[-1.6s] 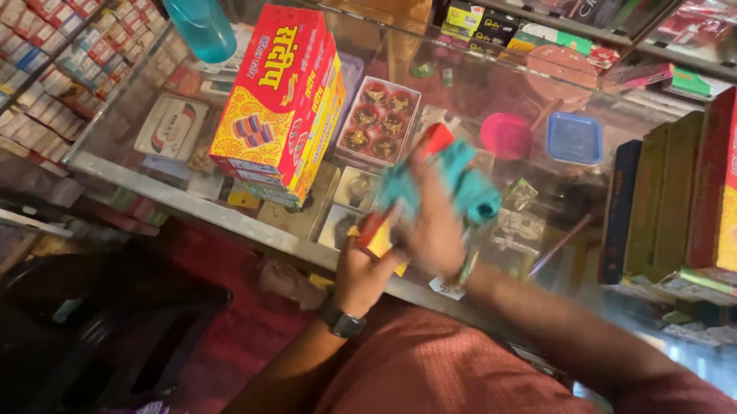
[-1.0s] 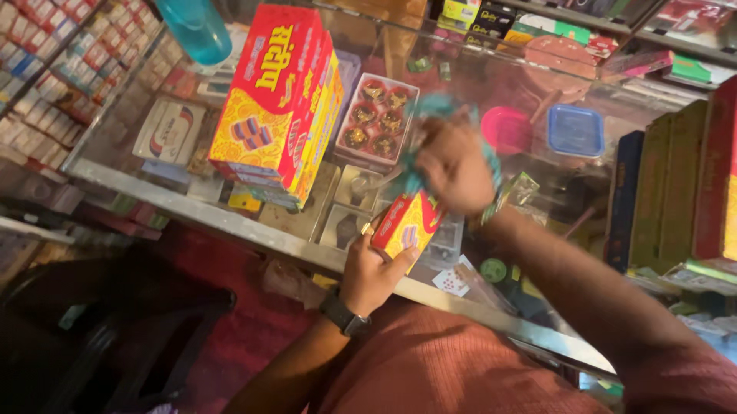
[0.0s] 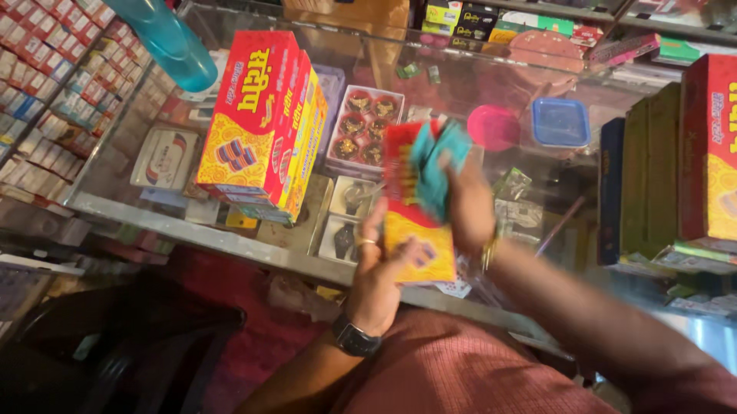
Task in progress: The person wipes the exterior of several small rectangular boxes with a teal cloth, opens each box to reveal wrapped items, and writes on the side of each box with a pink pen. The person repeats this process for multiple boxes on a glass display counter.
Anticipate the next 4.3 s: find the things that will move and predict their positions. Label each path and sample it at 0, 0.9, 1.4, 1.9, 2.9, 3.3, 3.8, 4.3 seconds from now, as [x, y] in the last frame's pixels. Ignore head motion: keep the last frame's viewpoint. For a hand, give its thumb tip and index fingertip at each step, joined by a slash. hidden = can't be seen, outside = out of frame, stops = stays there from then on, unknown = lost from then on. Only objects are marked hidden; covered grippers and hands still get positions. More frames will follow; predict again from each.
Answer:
teal cloth: [438, 163] [414, 191] [403, 180] [421, 244] [400, 188] [401, 211] [419, 136] [407, 146]
red and yellow bangle box: [415, 204] [397, 188] [397, 198] [390, 188] [416, 229] [404, 210] [410, 206] [417, 216]
left hand: [413, 244]/[388, 200] [406, 240]/[410, 211] [401, 259]/[392, 209] [412, 234]/[358, 182] [407, 231]/[417, 217] [394, 217]/[413, 214] [402, 221]/[418, 222] [404, 221]/[424, 203]
right hand: [443, 160]/[441, 149] [408, 258]/[408, 205] [424, 253]/[423, 206] [439, 233]/[427, 216] [410, 178]/[422, 126] [412, 192]/[417, 156] [430, 127]/[437, 90] [429, 141]/[437, 112]

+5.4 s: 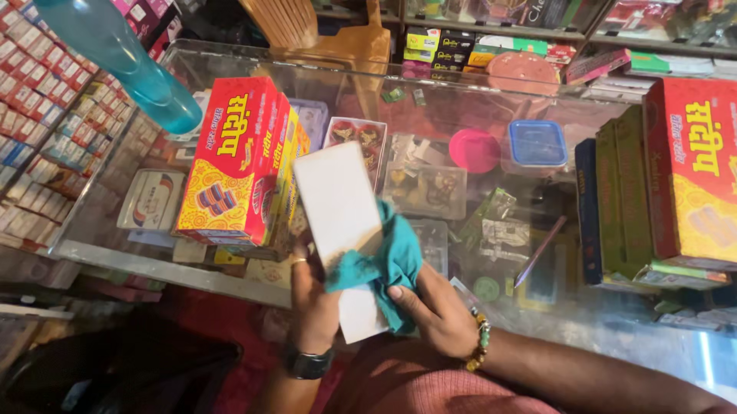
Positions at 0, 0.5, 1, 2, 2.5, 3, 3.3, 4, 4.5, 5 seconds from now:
teal cloth: [386, 265] [368, 291] [354, 260] [347, 183] stops
red and yellow bangle box: [343, 236] [348, 207] [372, 207] [411, 212] [426, 206] [423, 201] [425, 203] [421, 214] [420, 222] [418, 219]
left hand: [349, 261]/[332, 231] [370, 250]/[357, 216] [351, 236]/[382, 216] [433, 259]/[386, 188] [402, 234]/[398, 185] [397, 224]/[394, 180] [441, 253]/[410, 190] [366, 233]/[365, 195] [404, 195]/[395, 188] [376, 205]/[391, 205]
right hand: [395, 283]/[393, 237] [389, 296]/[384, 240] [368, 280]/[366, 210] [454, 217]/[406, 207] [459, 213]/[424, 207] [459, 205]/[429, 194] [460, 207]/[428, 193] [453, 212]/[438, 203] [442, 221]/[428, 208] [447, 227]/[447, 186]

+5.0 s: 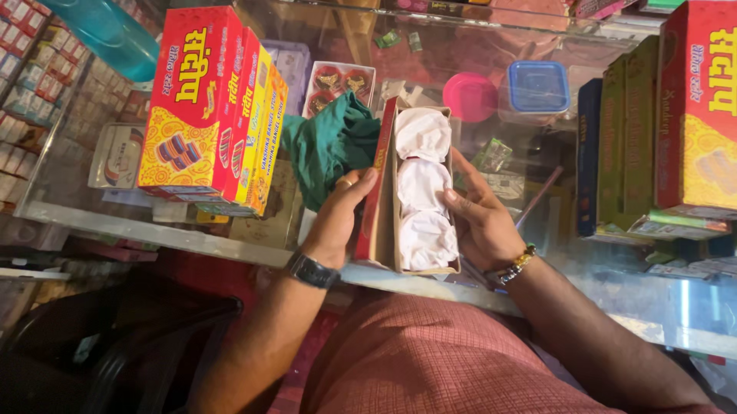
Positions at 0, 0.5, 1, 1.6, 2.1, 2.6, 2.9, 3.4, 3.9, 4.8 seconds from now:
red and yellow bangle box: [415, 187] [428, 181] [427, 179] [424, 166] [430, 175] [434, 170] [445, 176] [465, 161] [464, 158] [463, 154]
pink pen: [538, 198] [538, 198] [538, 198] [538, 198] [538, 198] [541, 194] [524, 197] [588, 265] [607, 251] [623, 234]
left hand: [370, 173]/[386, 172] [409, 196]/[398, 148] [443, 217]/[422, 162] [445, 234]/[416, 167] [431, 265]/[431, 188] [433, 210]/[420, 194] [452, 212]/[436, 200] [481, 198]/[490, 184] [481, 197]/[493, 183] [484, 198]/[483, 186]
right hand: [446, 196]/[447, 151] [447, 198]/[470, 142] [474, 191]/[448, 163] [451, 162]/[434, 130] [433, 181]/[433, 146] [490, 223]/[517, 199] [518, 219]/[518, 202] [526, 210]/[557, 202] [511, 195]/[521, 190] [523, 189]/[531, 189]

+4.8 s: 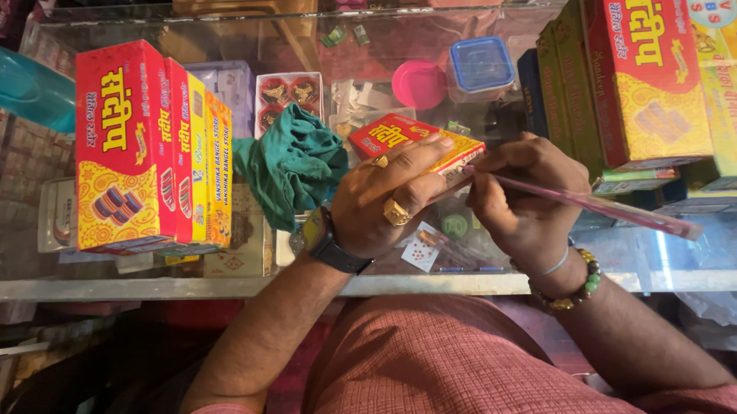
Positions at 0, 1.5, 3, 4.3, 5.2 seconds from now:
teal cloth: [290, 162] [290, 162] [384, 230] [344, 241] [382, 143]
red and yellow bangle box: [415, 149] [618, 90] hidden [665, 50] [665, 50]
red and yellow bangle box: [117, 146] [117, 146] [117, 146] [397, 197] [390, 208]
pink pen: [582, 201] outside [469, 137] stops
left hand: [446, 188]/[440, 178] [601, 222]/[660, 224] [392, 273]/[369, 232] [372, 257]/[297, 199] [373, 257]/[346, 206]
right hand: [481, 172]/[488, 170] [701, 153]/outside [409, 182]/[396, 164] [374, 240]/[359, 204] [391, 182]/[389, 156]

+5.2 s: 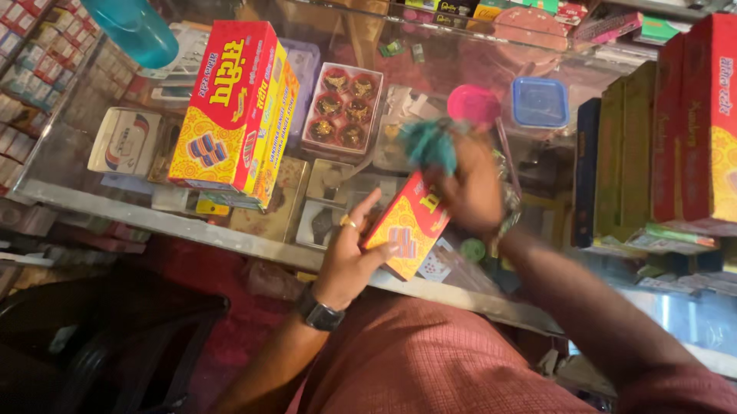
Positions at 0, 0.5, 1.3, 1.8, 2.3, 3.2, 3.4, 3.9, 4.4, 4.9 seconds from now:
teal cloth: [432, 146] [456, 142] [474, 130] [406, 212] [429, 105] [445, 132] [395, 177] [426, 127] [455, 137] [441, 236]
red and yellow bangle box: [420, 209] [427, 206] [438, 186] [394, 165] [424, 199] [408, 186] [419, 184] [420, 199] [421, 192] [412, 176]
left hand: [393, 250]/[379, 196] [398, 234]/[400, 196] [434, 250]/[401, 189] [394, 216]/[411, 202] [401, 229]/[426, 217] [386, 223]/[416, 213] [397, 230]/[420, 220] [394, 235]/[424, 207] [396, 224]/[426, 210] [407, 231]/[421, 206]
right hand: [428, 185]/[431, 161] [458, 172]/[470, 129] [466, 155]/[461, 137] [416, 230]/[417, 189] [421, 158]/[413, 139] [425, 164]/[405, 139] [399, 203]/[390, 160] [420, 173]/[407, 136] [441, 172]/[429, 142] [438, 240]/[419, 202]

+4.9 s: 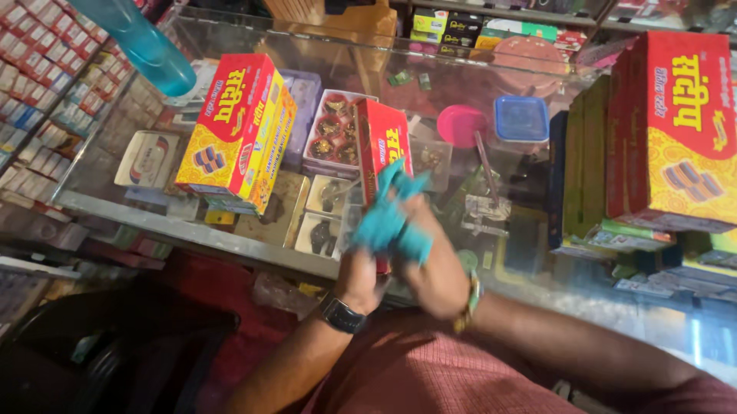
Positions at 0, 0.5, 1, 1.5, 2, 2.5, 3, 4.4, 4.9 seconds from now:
teal cloth: [391, 219] [382, 225] [405, 170] [422, 123] [421, 139] [386, 188] [350, 240] [384, 141] [417, 115]
red and yellow bangle box: [386, 178] [387, 184] [400, 186] [404, 188] [378, 177] [377, 186] [358, 177] [387, 197] [404, 208]
left hand: [376, 225]/[393, 204] [376, 220]/[396, 215] [397, 230]/[406, 219] [394, 240]/[405, 221] [376, 207]/[353, 171] [365, 207]/[383, 188] [351, 213]/[366, 213] [389, 245]/[396, 208] [389, 255]/[399, 230]
right hand: [395, 227]/[378, 194] [399, 230]/[384, 188] [410, 188]/[406, 147] [420, 155]/[411, 132] [411, 157]/[400, 151] [378, 222]/[381, 182] [374, 239]/[373, 205] [397, 166]/[391, 122] [428, 127]/[415, 105]

